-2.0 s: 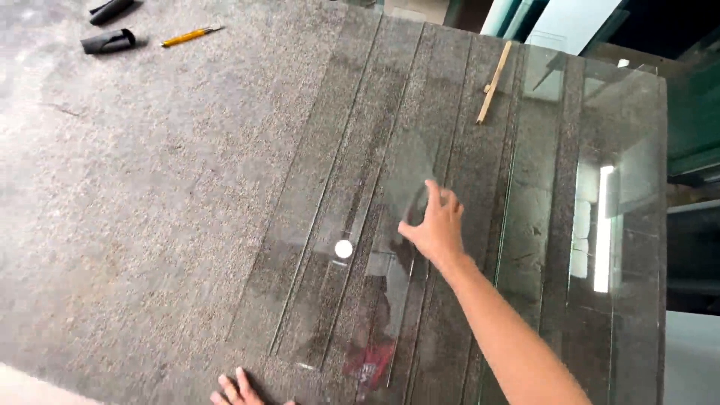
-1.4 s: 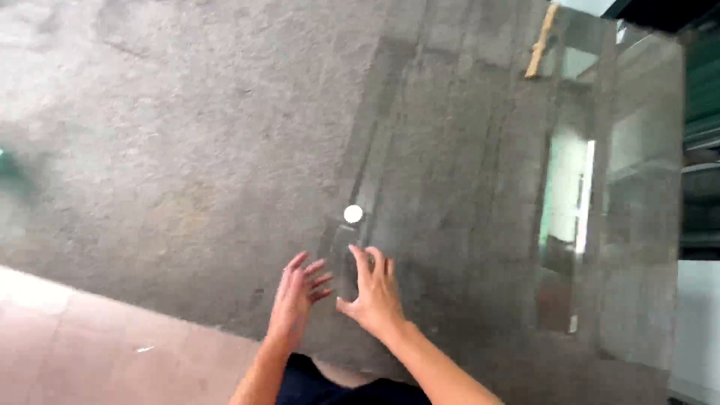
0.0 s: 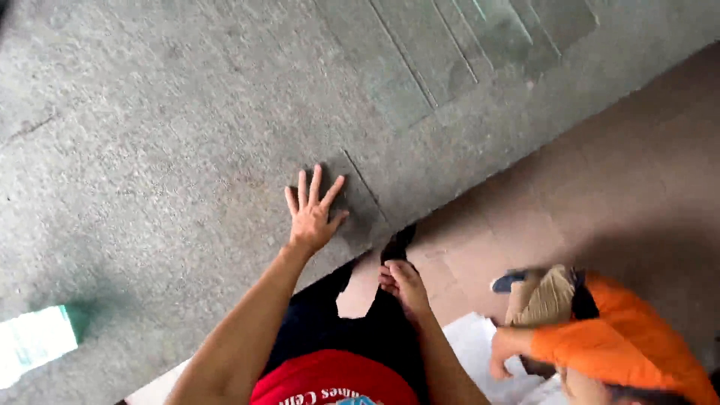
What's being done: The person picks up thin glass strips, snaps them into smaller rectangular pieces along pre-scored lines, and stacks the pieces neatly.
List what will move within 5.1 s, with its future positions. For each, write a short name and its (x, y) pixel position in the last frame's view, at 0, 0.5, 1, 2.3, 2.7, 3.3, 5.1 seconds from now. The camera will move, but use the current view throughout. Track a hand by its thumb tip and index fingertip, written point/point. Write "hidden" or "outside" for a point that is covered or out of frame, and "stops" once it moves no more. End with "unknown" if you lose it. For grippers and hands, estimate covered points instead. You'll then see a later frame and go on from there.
short glass strip: (354, 208) (357, 223) (355, 232) (370, 230) (352, 214) (321, 187) hidden
left hand: (345, 212)/(339, 177) (330, 227)/(343, 202) (320, 241)/(346, 208) (367, 230)/(367, 207) unknown
right hand: (391, 265)/(386, 263) (383, 263)/(384, 259) (387, 269)/(383, 265) (436, 95)/(439, 82) outside outside (656, 9)/outside

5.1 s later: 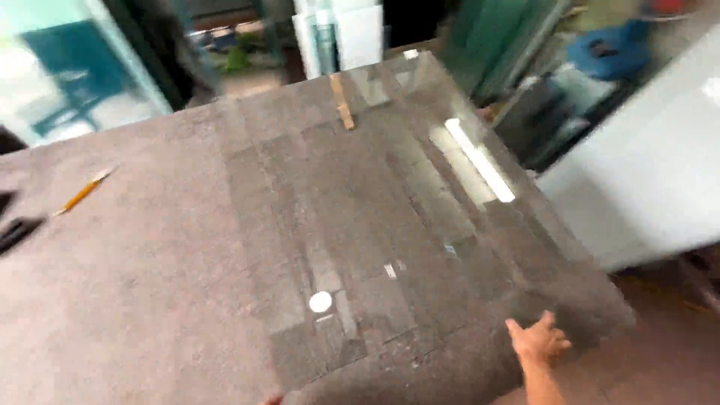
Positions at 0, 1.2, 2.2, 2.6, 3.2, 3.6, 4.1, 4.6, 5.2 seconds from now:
short glass strip: hidden (319, 304) (299, 286) (281, 345) outside outside outside outside hidden
right hand: (507, 320)/(547, 319) (315, 298)/(341, 286) (328, 276)/(323, 298) (318, 333)/(311, 350) outside outside outside outside (283, 296)/(313, 270)

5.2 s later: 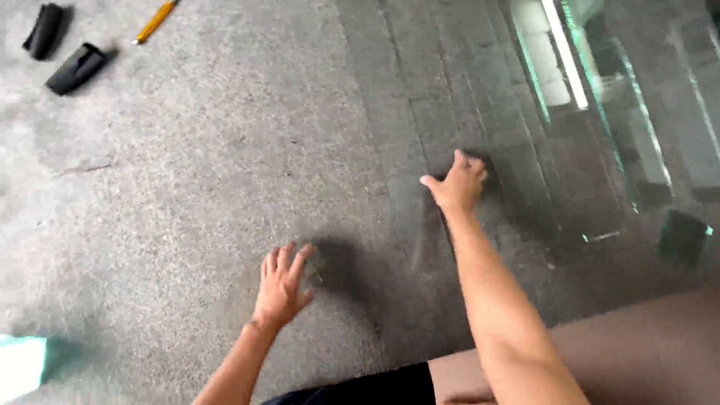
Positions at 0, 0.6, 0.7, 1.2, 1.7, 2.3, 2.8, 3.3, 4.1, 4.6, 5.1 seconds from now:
long glass strip: (388, 129) (388, 129) (388, 129) (390, 147) (398, 189) (403, 202) (399, 197) (401, 199) (395, 183) (393, 173) (398, 200)
stack of small glass rectangles: (315, 264) (278, 261) (286, 259) (297, 257) (297, 257) (297, 257) (297, 257) (297, 257) (297, 257) (304, 258) (301, 263)
left hand: (314, 291)/(311, 248) (254, 278)/(236, 260) (255, 279)/(239, 260) (311, 287)/(310, 262) (398, 337)/(413, 307) (397, 355)/(412, 327) (397, 352)/(413, 327) (418, 367)/(425, 333) (345, 336)/(354, 274) (306, 286)/(297, 235) (408, 319)/(417, 285)
right hand: (424, 178)/(460, 153) (280, 282)/(296, 241) (299, 266)/(319, 233) (393, 274)/(438, 241) (441, 376)/(467, 382) (447, 392)/(445, 389) outside/(445, 404) (440, 379)/(443, 375) (370, 324)/(380, 318) (407, 342)/(445, 311) (446, 381)/(440, 377)

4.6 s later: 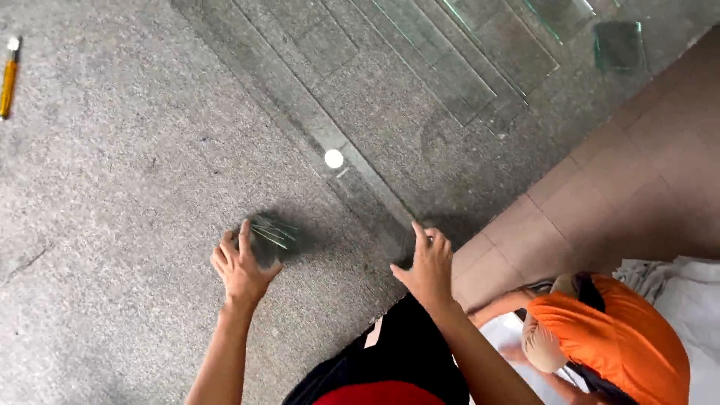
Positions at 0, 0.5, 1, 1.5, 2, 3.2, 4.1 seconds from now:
long glass strip: (304, 118) (326, 143) (325, 155) (311, 133) (311, 133) (350, 176) (360, 203)
left hand: (278, 264)/(244, 222) (386, 248)/(380, 213) (391, 258)/(386, 224) (425, 307)/(415, 270) (308, 281)/(268, 235) (410, 298)/(416, 261) (376, 247)/(372, 218)
right hand: (395, 268)/(416, 224) (450, 285)/(445, 285) (438, 280)/(435, 283) (436, 289)/(447, 283) (347, 263)/(361, 236) (450, 295)/(448, 292) (446, 293)/(446, 287)

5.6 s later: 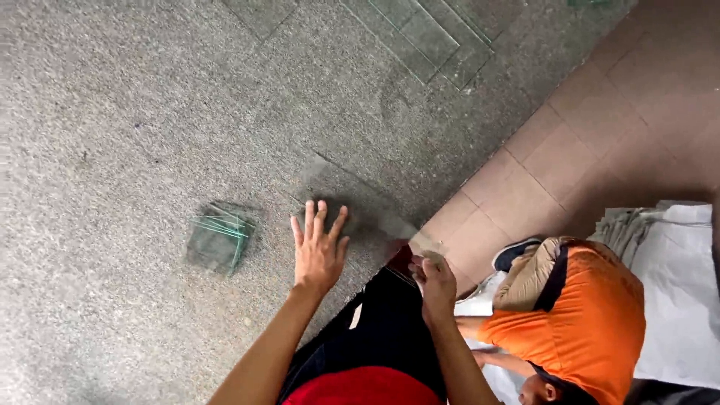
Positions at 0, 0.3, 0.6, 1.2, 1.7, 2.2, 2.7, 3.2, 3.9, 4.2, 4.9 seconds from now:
long glass strip: (358, 214) (349, 205) (367, 215) (373, 221) (371, 228) (361, 238) (291, 265) hidden hidden hidden hidden
stack of small glass rectangles: (219, 237) (219, 237) (219, 237) (219, 237) (219, 237) (219, 237) (219, 237) (219, 243) (194, 261) (191, 257) (212, 253)
left hand: (348, 237)/(344, 207) (341, 228)/(338, 202) (344, 225)/(338, 197) (351, 237)/(351, 208) (363, 251)/(350, 221) (367, 263)/(363, 260) (305, 277)/(308, 265) (199, 280)/(200, 279) (132, 293)/(159, 278) (109, 304)/(113, 286) (167, 267)/(156, 255)
right hand: (424, 256)/(422, 249) (423, 260)/(422, 252) (422, 260)/(422, 253) (416, 251)/(415, 246) (402, 251)/(405, 242) (378, 241)/(389, 215) (302, 240)/(313, 247) (200, 235)/(206, 213) (162, 278)/(178, 254) (173, 280)/(163, 248) (209, 297)/(216, 232)

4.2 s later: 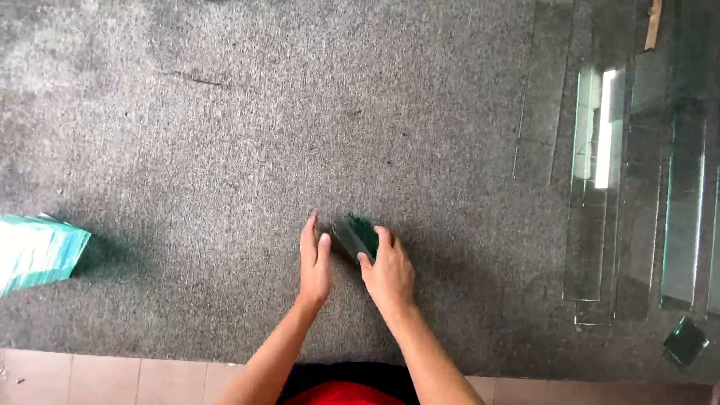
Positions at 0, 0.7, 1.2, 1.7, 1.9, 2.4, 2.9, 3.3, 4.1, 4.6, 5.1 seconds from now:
stack of small glass rectangles: (356, 239) (361, 247) (347, 252) (343, 250) (341, 251) (338, 254) (336, 255) (337, 253) (336, 254) (336, 254) (345, 249)
left hand: (326, 231)/(317, 211) (371, 246)/(355, 222) (360, 241)/(354, 218) (349, 236)/(343, 216) (348, 235)/(343, 217) (344, 230)/(345, 216) (342, 229)/(345, 216) (341, 229)/(344, 215) stops
right hand: (363, 256)/(376, 230) (354, 283)/(395, 248) (326, 278)/(342, 259) (345, 270)/(352, 213) (344, 272)/(346, 216) (342, 267)/(348, 217) (341, 267)/(348, 214) (338, 267)/(346, 214) (338, 267)/(346, 215) (337, 268)/(348, 214) (329, 271)/(347, 210)

